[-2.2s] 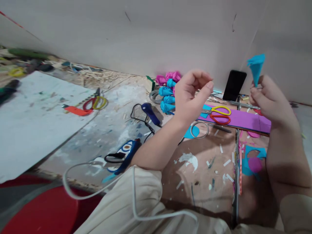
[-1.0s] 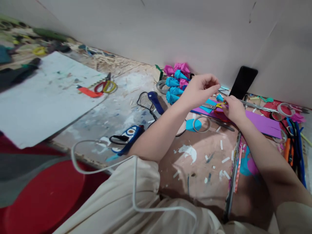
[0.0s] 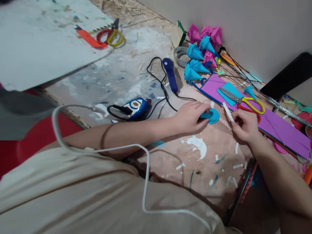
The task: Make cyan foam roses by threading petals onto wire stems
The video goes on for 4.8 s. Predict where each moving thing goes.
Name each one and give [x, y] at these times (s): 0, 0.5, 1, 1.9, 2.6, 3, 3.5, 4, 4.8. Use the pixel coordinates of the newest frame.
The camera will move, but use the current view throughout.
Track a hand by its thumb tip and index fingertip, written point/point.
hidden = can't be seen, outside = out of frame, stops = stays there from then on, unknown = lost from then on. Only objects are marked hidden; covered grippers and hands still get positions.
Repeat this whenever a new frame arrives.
thin white tape roll: [229, 114] [227, 118] [222, 131] [228, 124] [220, 126] stops
left hand: [206, 119]/[209, 112] [205, 114]/[208, 114] [205, 110]/[206, 110] [205, 110]/[205, 110] [207, 121]/[210, 120] [207, 130]/[209, 129] [205, 129]/[208, 131] [206, 128]/[208, 128] [204, 130]/[207, 130]
right hand: [232, 124]/[234, 124] [232, 128]/[232, 125] [220, 140]/[219, 142] [224, 132]/[228, 140] [219, 123]/[222, 132] [217, 123]/[219, 127] [221, 119]/[220, 121] [220, 120]/[221, 121] [218, 121]/[221, 123]

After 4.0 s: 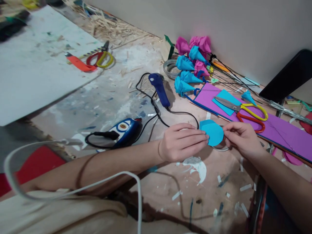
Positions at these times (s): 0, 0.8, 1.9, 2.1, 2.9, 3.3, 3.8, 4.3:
cyan foam petal: [214, 135] [214, 134] [214, 136] [214, 135] [216, 136] [216, 137] [214, 134] [234, 118]
stack of cyan foam petals: [207, 126] [206, 126] [207, 126] [207, 126] [209, 126] [210, 127] [210, 130] [226, 113]
left hand: [204, 146]/[206, 145] [202, 148]/[206, 147] [204, 147]/[206, 145] [205, 147]/[207, 145] [215, 137]/[214, 132] [215, 138]/[215, 134] [215, 133]/[215, 126] [235, 113]/[228, 107]
right hand: [219, 134]/[221, 134] [217, 136]/[221, 137] [218, 136]/[221, 136] [218, 136]/[221, 135] [214, 140]/[219, 140] [214, 139]/[219, 139] [214, 136]/[219, 136] [238, 119]/[235, 121]

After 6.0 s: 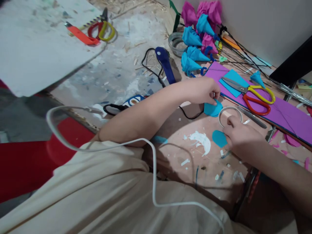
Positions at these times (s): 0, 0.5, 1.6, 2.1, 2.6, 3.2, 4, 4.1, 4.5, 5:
cyan foam petal: [219, 138] [220, 138] [224, 134] [219, 134] [217, 136] [217, 136] [219, 125] [220, 123] [232, 107] [230, 103]
left hand: [214, 104]/[214, 102] [214, 104]/[213, 103] [213, 105]/[213, 104] [214, 104]/[213, 103] [214, 104]/[214, 104] [214, 105]/[214, 104] [205, 98]/[209, 100] unknown
right hand: [230, 136]/[227, 138] [236, 142]/[233, 149] [237, 139]/[239, 147] [235, 139]/[234, 148] [231, 135]/[227, 145] [223, 129]/[223, 135] [225, 123]/[230, 129] [226, 121]/[229, 126] [239, 109]/[240, 115] [248, 99]/[249, 97]

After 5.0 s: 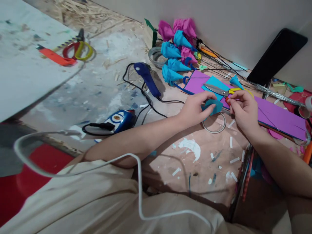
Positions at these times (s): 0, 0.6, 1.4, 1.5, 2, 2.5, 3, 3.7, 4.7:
cyan foam rose on wire stem: [235, 82] [235, 82] outside outside hidden outside hidden outside hidden
cyan foam petal: [214, 107] [212, 105] [232, 94] [256, 80] outside outside [311, 78] [290, 89] [289, 95]
left hand: [213, 105]/[216, 100] [210, 105]/[214, 98] [230, 95]/[228, 84] [255, 80]/[253, 69] outside outside/[310, 52] outside/[308, 28] [292, 86]/[288, 64] [279, 77]/[284, 80]
right hand: [230, 101]/[230, 99] [255, 106]/[257, 108] outside outside outside outside outside outside [291, 79]/[307, 82]

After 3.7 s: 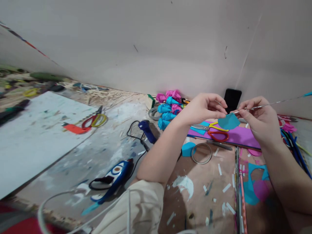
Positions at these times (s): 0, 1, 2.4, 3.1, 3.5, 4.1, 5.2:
cyan foam rose on wire stem: [308, 94] hidden hidden hidden hidden hidden [299, 110]
left hand: [228, 120]/[225, 109] [224, 115]/[226, 117] [225, 114]/[230, 114] [226, 113]/[230, 114] [226, 112]/[229, 113] [225, 112]/[230, 114] [225, 116]/[229, 115]
right hand: [236, 109]/[248, 110] [228, 116]/[237, 115] [230, 115]/[239, 115] [229, 118]/[241, 116] [231, 116]/[242, 115] [235, 119]/[241, 116] [232, 119]/[243, 116]

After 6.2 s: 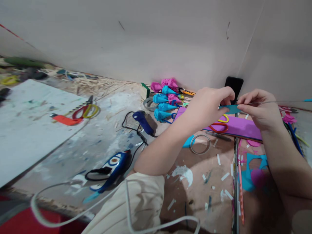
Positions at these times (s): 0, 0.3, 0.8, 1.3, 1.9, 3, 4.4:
cyan foam rose on wire stem: [309, 101] [308, 100] [308, 96] [309, 97] hidden [306, 83] [281, 118]
cyan foam petal: [231, 110] [230, 109] [229, 106] [226, 102] [220, 100] [223, 100] [226, 116]
left hand: [226, 105]/[230, 104] [224, 105]/[229, 105] [224, 104]/[230, 102] [224, 101]/[229, 97] [219, 98]/[222, 89] [224, 101]/[228, 89] [223, 127]/[225, 121]
right hand: [232, 107]/[246, 106] [234, 107]/[247, 105] [236, 105]/[248, 102] [243, 100]/[254, 98] [254, 100]/[264, 97] [234, 101]/[238, 103] [234, 120]/[238, 121]

